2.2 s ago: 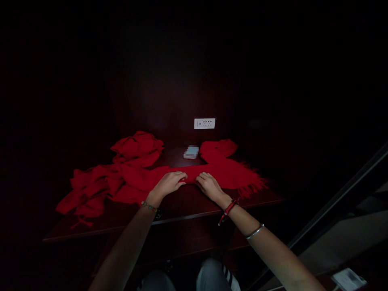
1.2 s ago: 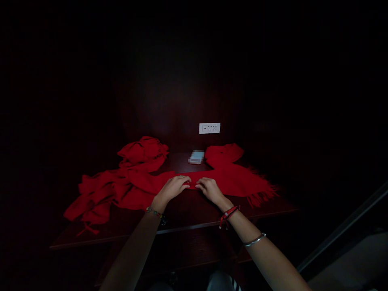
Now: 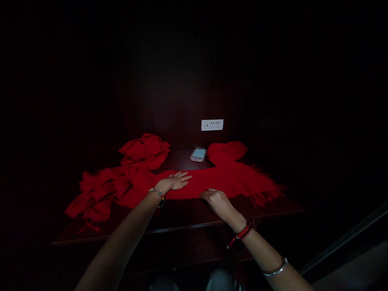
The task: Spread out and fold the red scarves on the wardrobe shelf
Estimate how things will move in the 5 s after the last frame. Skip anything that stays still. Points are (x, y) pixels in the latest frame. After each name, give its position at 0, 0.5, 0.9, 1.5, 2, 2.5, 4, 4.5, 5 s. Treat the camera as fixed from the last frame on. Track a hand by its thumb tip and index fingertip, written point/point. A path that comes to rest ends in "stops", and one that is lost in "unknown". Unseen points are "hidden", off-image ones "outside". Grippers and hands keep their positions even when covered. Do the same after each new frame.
left hand: (189, 182)/(192, 178) (194, 178)/(195, 180) (195, 185)/(195, 178) (199, 178)/(203, 176) (194, 187)/(200, 184) (193, 189)/(197, 182) (195, 191)/(193, 179) (207, 196)/(213, 188) (202, 184)/(214, 176)
right hand: (205, 198)/(200, 200) (206, 198)/(200, 201) (207, 198)/(197, 200) (206, 198)/(195, 197) (205, 199)/(196, 199) (205, 199)/(196, 199) (215, 179)/(213, 172) (250, 193)/(240, 184) (252, 183)/(247, 180)

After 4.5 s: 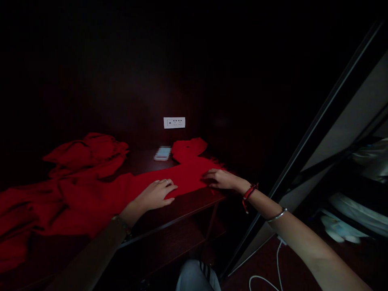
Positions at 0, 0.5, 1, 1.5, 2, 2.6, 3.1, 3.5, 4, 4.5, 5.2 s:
long red fringed scarf: (161, 183) (160, 180) (160, 178) (161, 172) (168, 164) (164, 170) (163, 168) (161, 164) (160, 181) (156, 159) (164, 183)
left hand: (171, 196)/(177, 187) (166, 184)/(178, 174) (176, 186)/(179, 186) (175, 171)/(175, 168) (168, 158)/(166, 159) (156, 157)/(152, 162) (152, 164)/(150, 164) (143, 158)/(146, 160) (140, 170)/(139, 170) (131, 166)/(140, 166) (161, 179)/(160, 174)
right hand: (209, 184)/(201, 178) (210, 175)/(206, 173) (212, 169)/(209, 169) (217, 162)/(211, 162) (220, 146)/(214, 145) (217, 150)/(213, 152) (219, 142)/(215, 146) (222, 135)/(218, 137) (221, 140)/(220, 141) (220, 141)/(215, 141) (179, 177)/(175, 170)

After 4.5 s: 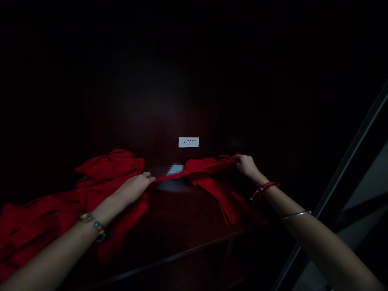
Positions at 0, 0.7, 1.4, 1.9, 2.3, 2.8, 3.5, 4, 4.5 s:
long red fringed scarf: (170, 178) (175, 203) (174, 205) (174, 206) (169, 205) (165, 205) (164, 199) (162, 196) (162, 202)
left hand: (146, 183)/(154, 184) (173, 199)/(172, 193) unknown
right hand: (236, 163)/(231, 163) (191, 198)/(187, 190) unknown

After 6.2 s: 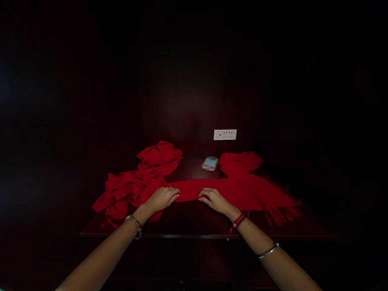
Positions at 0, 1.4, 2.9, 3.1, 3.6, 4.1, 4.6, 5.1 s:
long red fringed scarf: (198, 189) (210, 204) (210, 204) (210, 204) (210, 204) (201, 198) (201, 196) (203, 192)
left hand: (179, 196)/(179, 195) (199, 165)/(195, 160) unknown
right hand: (199, 199)/(197, 200) (218, 158)/(214, 157) (217, 159)/(215, 159) (217, 158)/(216, 159) (218, 159)/(214, 159) (209, 195)/(205, 187) (209, 199)/(205, 189) (211, 208)/(204, 202)

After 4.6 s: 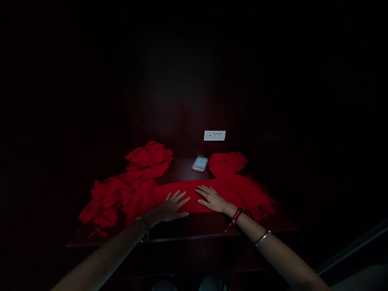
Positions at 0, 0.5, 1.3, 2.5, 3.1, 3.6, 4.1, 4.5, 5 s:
long red fringed scarf: (192, 196) (193, 192) (195, 191) (196, 190) (194, 188) (194, 189) (191, 189) stops
left hand: (187, 215)/(190, 199) (180, 203)/(189, 202) (180, 205)/(180, 206) (179, 202)/(177, 199) (180, 203)/(180, 198) (180, 204)/(179, 203) (164, 205)/(170, 203) (166, 204)/(165, 204) (164, 200)/(164, 200)
right hand: (198, 202)/(195, 192) (200, 210)/(194, 205) (215, 204)/(214, 205) (247, 202)/(241, 198) (202, 204)/(198, 198) (198, 207)/(194, 202) (199, 203)/(194, 201) (183, 208)/(180, 205) (177, 204)/(175, 199)

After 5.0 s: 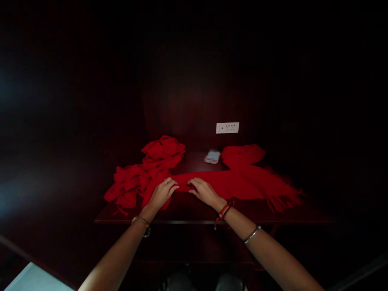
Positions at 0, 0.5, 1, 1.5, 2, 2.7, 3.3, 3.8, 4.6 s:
left hand: (178, 186)/(178, 186) (178, 187)/(177, 189) (181, 191)/(180, 190) (177, 199)/(179, 200) (178, 187)/(181, 188) (187, 189)/(192, 183) (178, 202)/(180, 198) (183, 201)/(184, 198) (184, 192)/(187, 193)
right hand: (191, 191)/(189, 186) (191, 188)/(190, 186) (191, 187)/(191, 189) (192, 200)/(190, 202) (192, 203)/(190, 205) (193, 203)/(190, 205) (194, 198)/(192, 198) (203, 197)/(201, 198) (217, 193)/(214, 192)

